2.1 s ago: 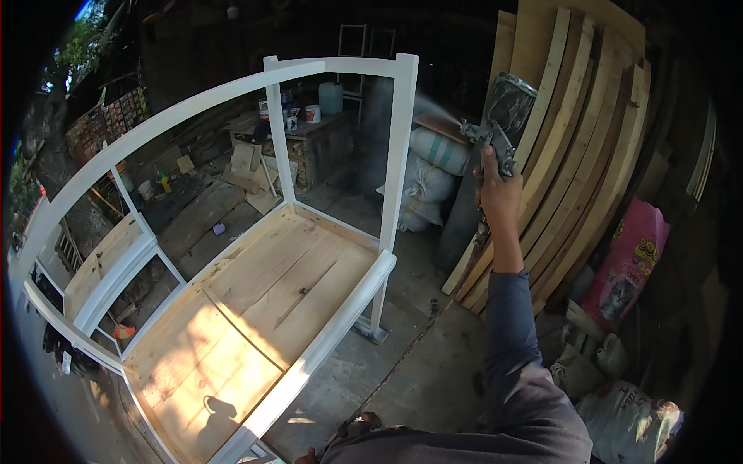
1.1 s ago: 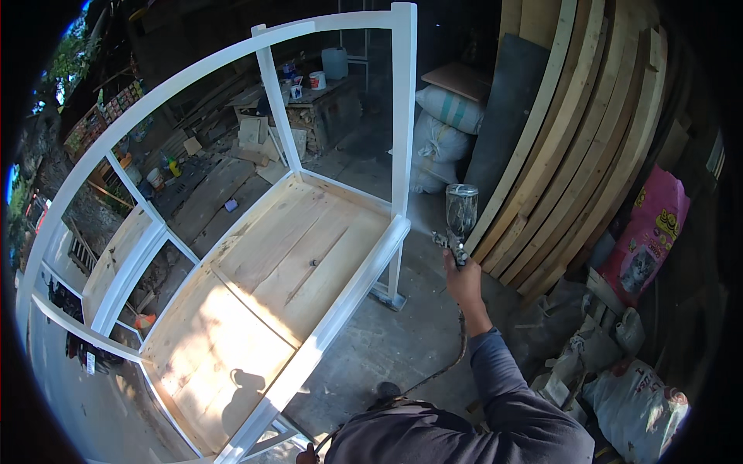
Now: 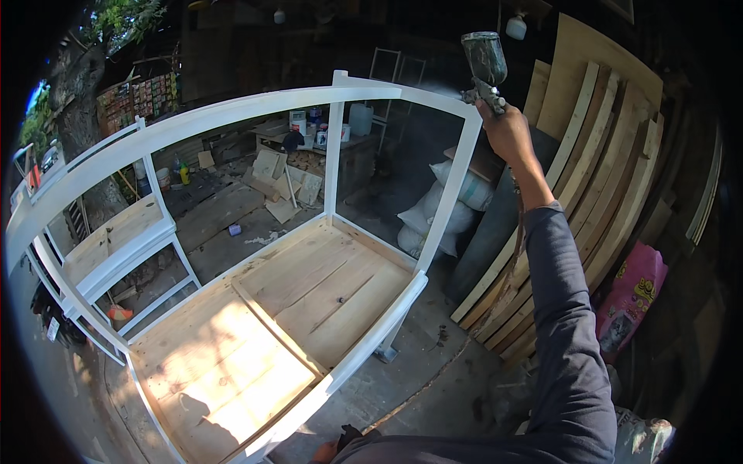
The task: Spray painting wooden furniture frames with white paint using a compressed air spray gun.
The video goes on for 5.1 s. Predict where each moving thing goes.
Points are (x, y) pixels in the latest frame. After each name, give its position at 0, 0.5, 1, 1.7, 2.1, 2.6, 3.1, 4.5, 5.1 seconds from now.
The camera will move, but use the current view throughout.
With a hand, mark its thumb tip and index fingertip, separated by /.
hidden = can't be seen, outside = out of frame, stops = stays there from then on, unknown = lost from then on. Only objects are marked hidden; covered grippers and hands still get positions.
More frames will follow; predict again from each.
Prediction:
metal spray gun with paint cup: (486, 81) (475, 90) (451, 94) (440, 81) (361, 85) (130, 158) hidden hidden (475, 115)
dark air hose: (455, 357) (462, 355) (426, 329) (401, 371) (382, 374) (374, 412) (329, 455) outside (422, 421)
left hand: (339, 444)/(333, 434) (339, 447)/(333, 436) outside/(330, 463) outside outside outside outside outside outside
right hand: (477, 99)/(488, 115) (463, 107)/(469, 114) (441, 111)/(442, 135) (420, 108)/(420, 121) (321, 133)/(327, 175) (136, 260)/(197, 286) unknown

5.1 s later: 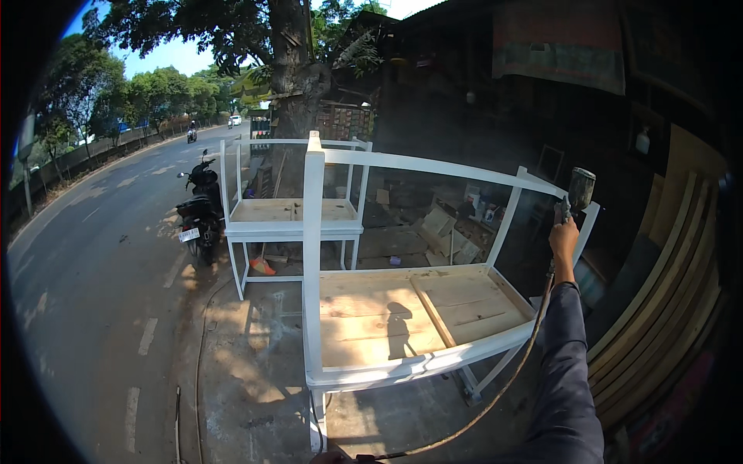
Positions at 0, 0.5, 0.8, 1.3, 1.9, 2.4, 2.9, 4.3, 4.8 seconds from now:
metal spray gun with paint cup: (574, 200) (482, 184) (465, 193) (452, 265) (333, 358) (217, 293) (182, 276) (164, 343) (186, 372)
dark air hose: (505, 389) (440, 394) (414, 410) (409, 461) outside (166, 378) (141, 331) (137, 335) (180, 345)
left hand: (351, 463)/(347, 462) outside/(308, 463) outside outside (240, 456)/(238, 452) (160, 419)/(159, 419) (136, 372)/(138, 376) (144, 318)/(150, 303) (188, 328)/(209, 347)
right hand: (560, 208)/(562, 210) (479, 201)/(469, 218) (456, 214)/(444, 236) (445, 294)/(437, 312) (318, 396)/(327, 388) (218, 323)/(215, 318) (170, 298)/(176, 295) (137, 349)/(145, 343) (175, 357)/(178, 361)

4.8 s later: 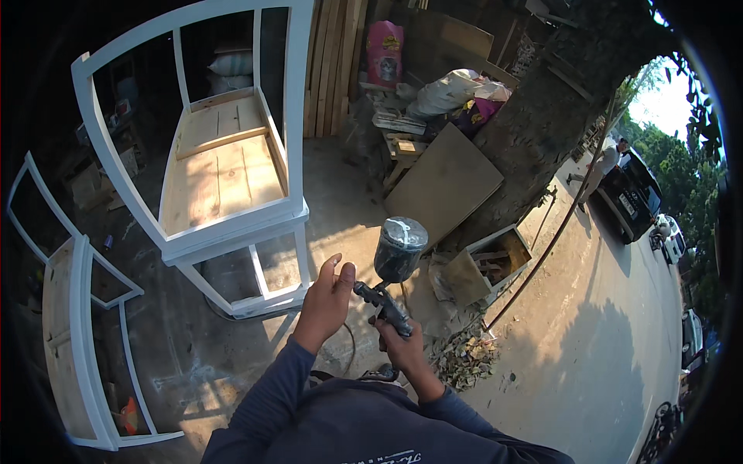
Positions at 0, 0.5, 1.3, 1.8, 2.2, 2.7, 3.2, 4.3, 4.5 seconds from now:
metal spray gun with paint cup: (389, 282) (428, 282) (494, 282) (499, 280) (499, 278) (502, 281) (501, 281) (503, 282) (481, 283)
dark air hose: (352, 342) (395, 327) (432, 321) (438, 319) (439, 320) (438, 322) (436, 321) (398, 320) (388, 323)
left hand: (350, 266)/(341, 262) (433, 246)/(415, 263) (508, 251)/(483, 276) (514, 250)/(487, 275) (511, 247)/(485, 273) (513, 250)/(488, 278) (514, 250)/(488, 276) (375, 345)/(355, 344) (360, 375)/(352, 379)
right hand: (378, 323)/(376, 323) (414, 315)/(422, 301) (480, 304)/(485, 300) (485, 303)/(490, 299) (487, 299)/(491, 295) (488, 302)/(492, 299) (488, 302)/(492, 300) (486, 305)/(484, 308) (471, 309)/(467, 312)

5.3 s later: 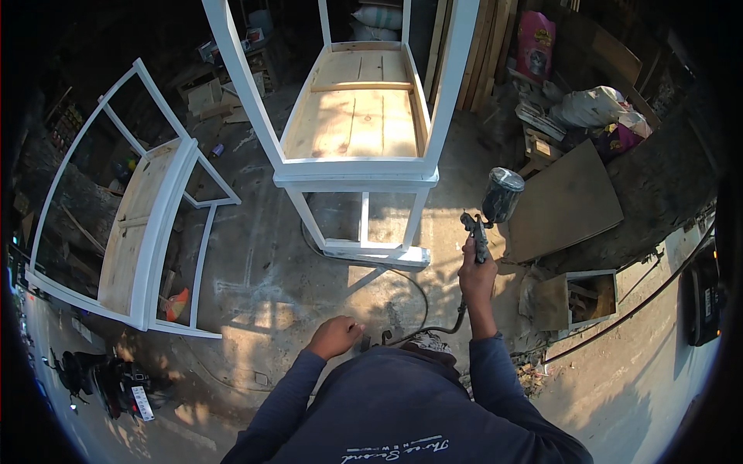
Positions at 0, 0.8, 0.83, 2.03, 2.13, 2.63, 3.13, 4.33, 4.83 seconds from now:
metal spray gun with paint cup: (489, 216) (486, 211) (480, 210) (379, 210) (328, 205) (270, 228) (328, 234) (555, 92) (478, 181)
dark air hose: (432, 329) (416, 309) (414, 308) (316, 307) (332, 279) (313, 264) (365, 274) (501, 268) (476, 321)
left hand: (362, 327)/(352, 331) (325, 349)/(318, 351) (325, 347)/(318, 349) (261, 326)/(261, 331) (258, 315)/(256, 322) (243, 227)/(259, 229) (304, 225)/(313, 233) (336, 380)/(330, 384) (330, 342)/(331, 350)
right hand: (471, 240)/(468, 253) (468, 220)/(457, 236) (460, 221)/(449, 237) (360, 226)/(354, 240) (312, 227)/(311, 243) (264, 256)/(263, 269) (306, 275)/(315, 274) (534, 128)/(526, 136) (468, 205)/(470, 213)

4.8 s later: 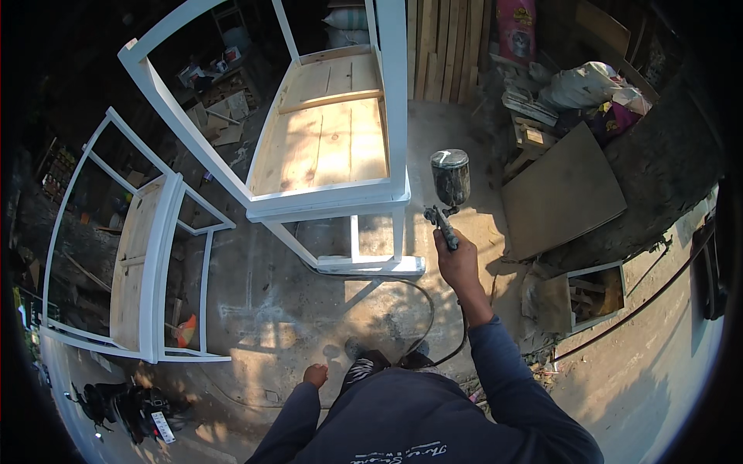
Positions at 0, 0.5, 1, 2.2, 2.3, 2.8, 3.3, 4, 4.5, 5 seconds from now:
metal spray gun with paint cup: (447, 204) (486, 95) outside (390, 210) (392, 196) (323, 9) (333, 137) (297, 256) (312, 287) (397, 217)
dark air hose: (450, 355) (454, 332) (477, 282) (333, 316) (325, 306) (247, 227) (245, 254) (236, 312) (331, 302) (330, 346)
left hand: (327, 365)/(328, 372) (351, 372)/(349, 373) (353, 361)/(352, 364) (268, 326)/(265, 330) (259, 333)/(257, 337) (259, 296)/(261, 297) (255, 267)/(259, 268) (281, 235)/(291, 249) (319, 280)/(303, 289) (271, 340)/(272, 340)
right hand: (437, 233)/(441, 240) (467, 135)/(470, 152) outside (362, 231)/(370, 234) (362, 215)/(371, 219) (298, 59)/(332, 83) (304, 155)/(328, 169) (272, 273)/(274, 278) (295, 317)/(304, 309) (374, 241)/(381, 249)

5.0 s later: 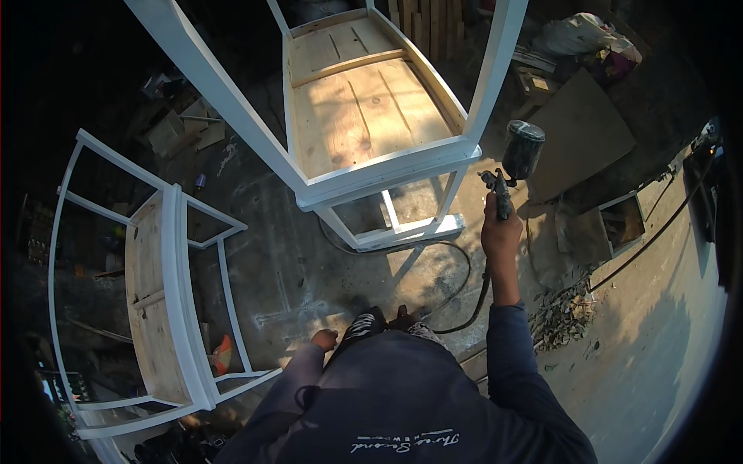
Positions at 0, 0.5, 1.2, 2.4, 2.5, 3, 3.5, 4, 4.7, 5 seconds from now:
metal spray gun with paint cup: (510, 173) (335, 218) (552, 171) (362, 184) (366, 169) (335, 53) (359, 167) outside outside (334, 115)
dark air hose: (467, 322) (400, 340) (475, 323) (457, 329) (461, 321) (464, 253) (466, 292) (478, 244) (474, 266) (453, 325)
left hand: (342, 337)/(340, 337) (332, 373)/(335, 376) (324, 377)/(328, 379) (330, 235)/(337, 238) (328, 265)/(329, 270) (345, 385)/(349, 392) (338, 351)/(346, 355) (351, 380)/(359, 389) (353, 352)/(361, 361) (347, 353)/(347, 363)
right hand: (493, 200)/(495, 208) (340, 249)/(350, 252) (528, 191)/(526, 200) (373, 229)/(378, 217) (372, 208)/(378, 200) (348, 113)/(350, 121) (367, 195)/(375, 196) (313, 48)/(322, 60) outside (338, 172)/(356, 178)

